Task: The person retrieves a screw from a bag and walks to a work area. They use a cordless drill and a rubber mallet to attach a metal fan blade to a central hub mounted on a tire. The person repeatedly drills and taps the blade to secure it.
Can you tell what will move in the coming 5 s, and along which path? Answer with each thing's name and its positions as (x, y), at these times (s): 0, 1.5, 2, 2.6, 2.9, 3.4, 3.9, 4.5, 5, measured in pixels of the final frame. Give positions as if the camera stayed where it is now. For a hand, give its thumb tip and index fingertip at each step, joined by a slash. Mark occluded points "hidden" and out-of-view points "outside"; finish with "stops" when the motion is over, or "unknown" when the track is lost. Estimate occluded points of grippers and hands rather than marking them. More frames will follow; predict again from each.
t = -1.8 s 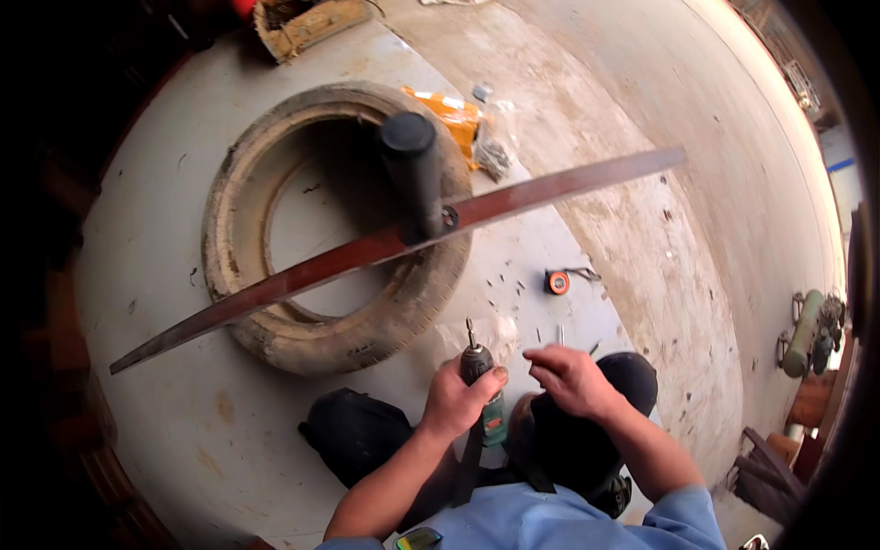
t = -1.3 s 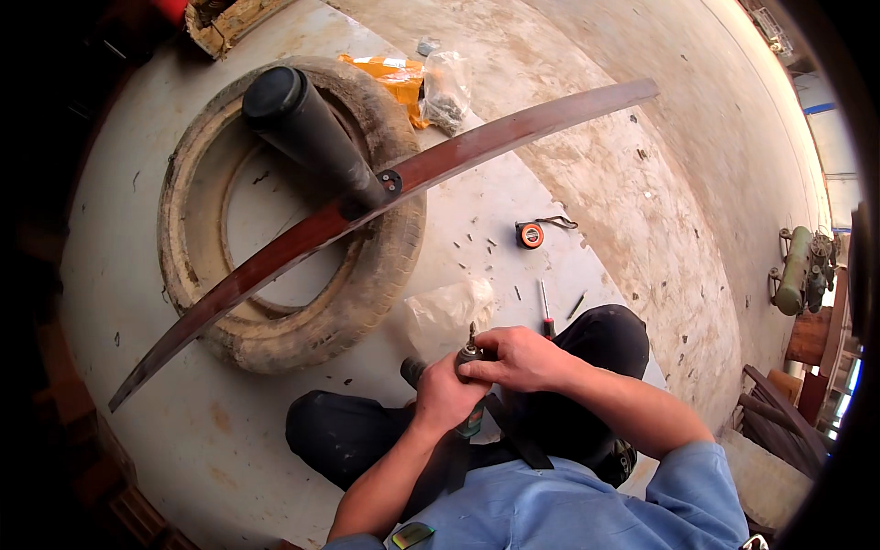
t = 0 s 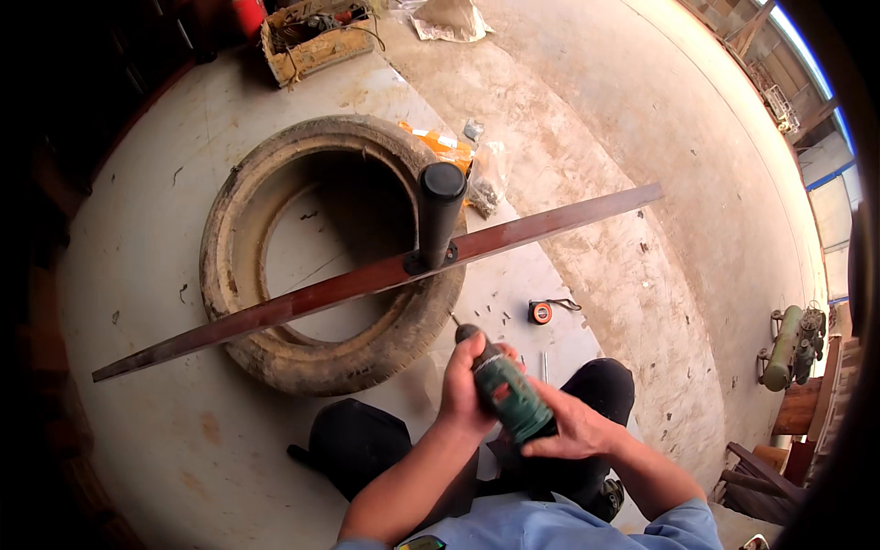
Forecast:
green cordless drill: (506, 392) (505, 215) (497, 210) (492, 206) (491, 205) (488, 203) (497, 190) (506, 216) (504, 211)
left hand: (473, 335)/(507, 354) (438, 268)/(428, 254) stops
right hand: (531, 448)/(523, 377) (502, 249)/(512, 257) (496, 247)/(509, 252) (493, 243)/(504, 247) (491, 245)/(506, 250) (482, 245)/(499, 251) (481, 247)/(499, 252) (490, 259)/(499, 261) (487, 255)/(505, 261)

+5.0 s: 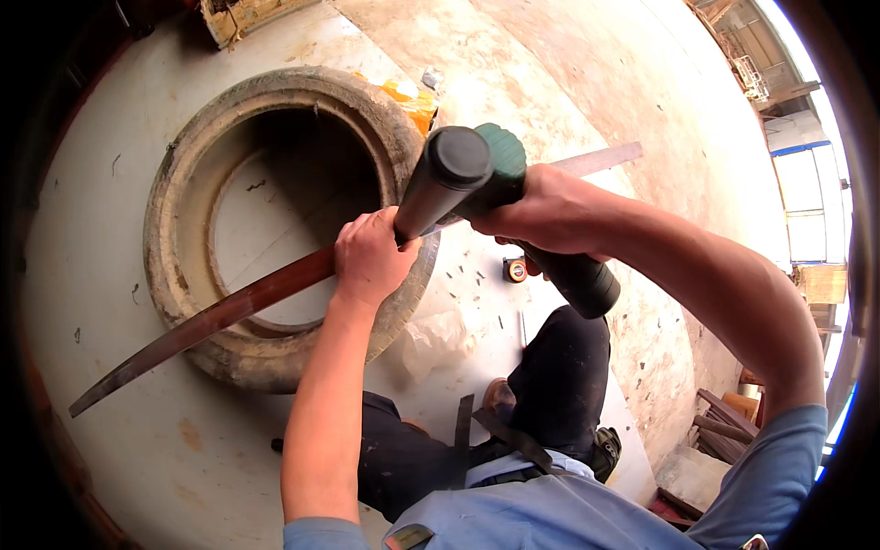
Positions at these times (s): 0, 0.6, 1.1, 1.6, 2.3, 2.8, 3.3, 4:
green cordless drill: (500, 175) (489, 161) (502, 184) (586, 273) (582, 297) (517, 359) (489, 376) (494, 383)
metal screwdriver bit: hidden hidden hidden (491, 235) (508, 256) (446, 307) (476, 314) (505, 337)
left hand: (412, 239)/(401, 229) (413, 242)/(405, 218) (415, 237)/(403, 221) (409, 241)/(397, 223) (420, 307)/(401, 274) (475, 337)/(498, 323) (488, 358)/(488, 354) (502, 382)/(494, 372)
right hand: (483, 228)/(500, 233) (474, 227)/(496, 242) (472, 233)/(489, 244) (590, 294)/(555, 297) (595, 319)/(557, 329) (517, 397)/(512, 340) (513, 366)/(500, 347) (496, 369)/(500, 370)

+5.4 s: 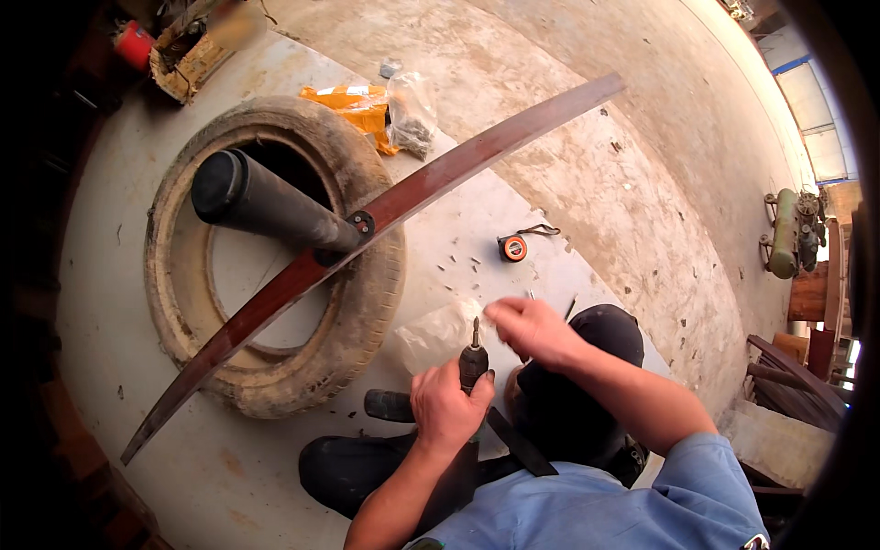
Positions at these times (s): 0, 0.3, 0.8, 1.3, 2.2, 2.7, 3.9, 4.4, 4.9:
green cordless drill: (472, 374) (480, 416) (478, 447) (467, 440) (479, 452) (394, 421) (395, 407) (404, 397) (414, 393)
metal screwdriver bit: (476, 331) (481, 332) (479, 367) (449, 371) (468, 377) hidden hidden hidden hidden
left hand: (488, 375)/(469, 368) (493, 384)/(485, 381) (496, 421)/(490, 409) (473, 408)/(462, 398) (491, 423)/(485, 409) (480, 396)/(463, 392) (488, 402)/(468, 404) (479, 412)/(471, 409) (484, 412)/(477, 407)
right hand: (488, 310)/(492, 329) (466, 370)/(488, 371) (456, 403)/(470, 387) (453, 412)/(460, 394) (450, 416)/(467, 397) (433, 393)/(472, 388) (500, 395)/(487, 382) (502, 406)/(501, 400) (506, 421)/(510, 411)

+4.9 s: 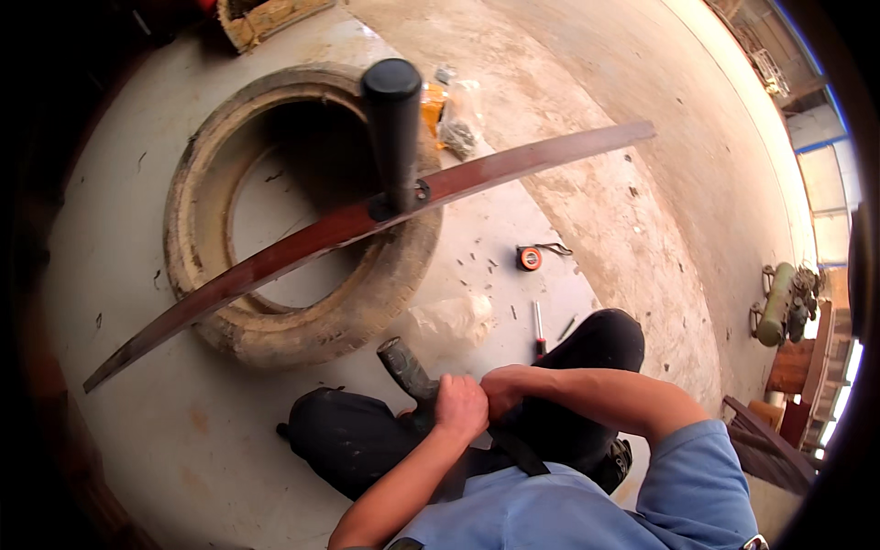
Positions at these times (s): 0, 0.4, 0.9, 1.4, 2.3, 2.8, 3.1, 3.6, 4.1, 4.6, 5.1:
green cordless drill: (413, 375) (447, 424) (453, 423) (465, 409) (464, 401) (464, 401) (465, 402) (464, 403) (449, 391) (479, 364) (476, 384)
metal screwdriver bit: hidden hidden hidden (468, 337) (481, 326) (477, 334) (477, 340) (479, 343) (559, 262) (502, 326) (688, 345)
left hand: (479, 405)/(473, 399) (481, 401)/(468, 398) (484, 392)/(471, 386) (486, 378)/(472, 379) (484, 373)/(468, 374) (484, 373)/(467, 375) (485, 375)/(468, 375) (484, 375)/(468, 374) (491, 379)/(471, 380) (483, 390)/(467, 381) outside
right hand: (496, 419)/(500, 412) (477, 376)/(480, 372) (475, 365)/(467, 356) (470, 345)/(466, 345) (481, 324)/(476, 324) (475, 321)/(472, 334) (474, 325)/(474, 336) (473, 324)/(479, 337) (568, 254)/(551, 242) (506, 330)/(491, 334) (669, 457)/(658, 446)

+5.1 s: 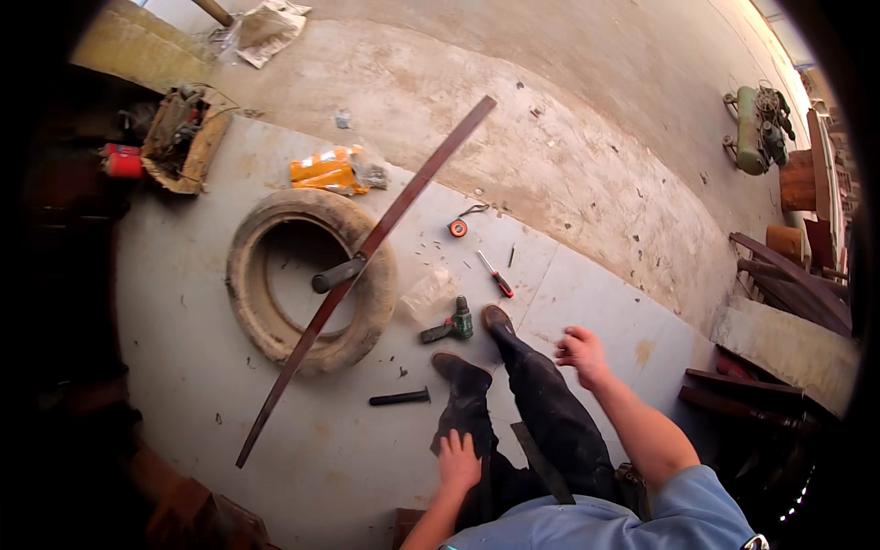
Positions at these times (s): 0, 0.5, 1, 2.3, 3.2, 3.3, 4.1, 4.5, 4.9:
metal screwdriver bit: (540, 269) (652, 232) (730, 205) hidden hidden hidden hidden hidden hidden
left hand: (482, 455)/(464, 434) (512, 461)/(497, 450) (589, 244)/(557, 244) outside outside outside outside outside outside
right hand: (564, 339)/(561, 332) (659, 312)/(655, 313) (734, 198)/(730, 193) outside outside outside outside outside outside

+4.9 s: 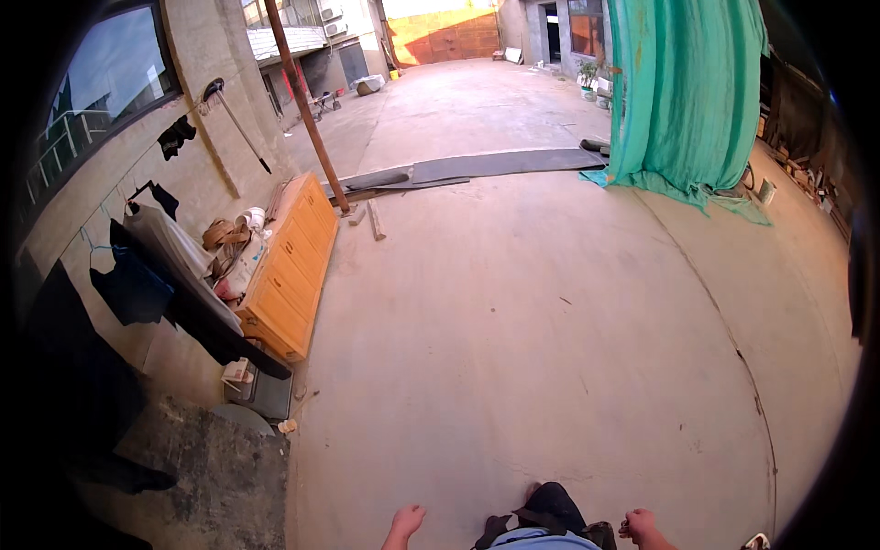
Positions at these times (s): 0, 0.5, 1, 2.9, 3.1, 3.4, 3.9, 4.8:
left hand: (417, 511)/(411, 507) (421, 403)/(422, 409) (411, 256)/(407, 265) (384, 147)/(385, 152) (366, 133)/(366, 138) (344, 122)/(343, 126) (340, 131)/(340, 133) (310, 125)/(310, 127)
right hand: (623, 514)/(621, 515) (570, 325)/(567, 326) (538, 239)/(540, 245) (416, 105)/(416, 106) (413, 108)/(414, 110) (404, 119)/(405, 121) (359, 103)/(359, 103) (332, 104)/(333, 104)

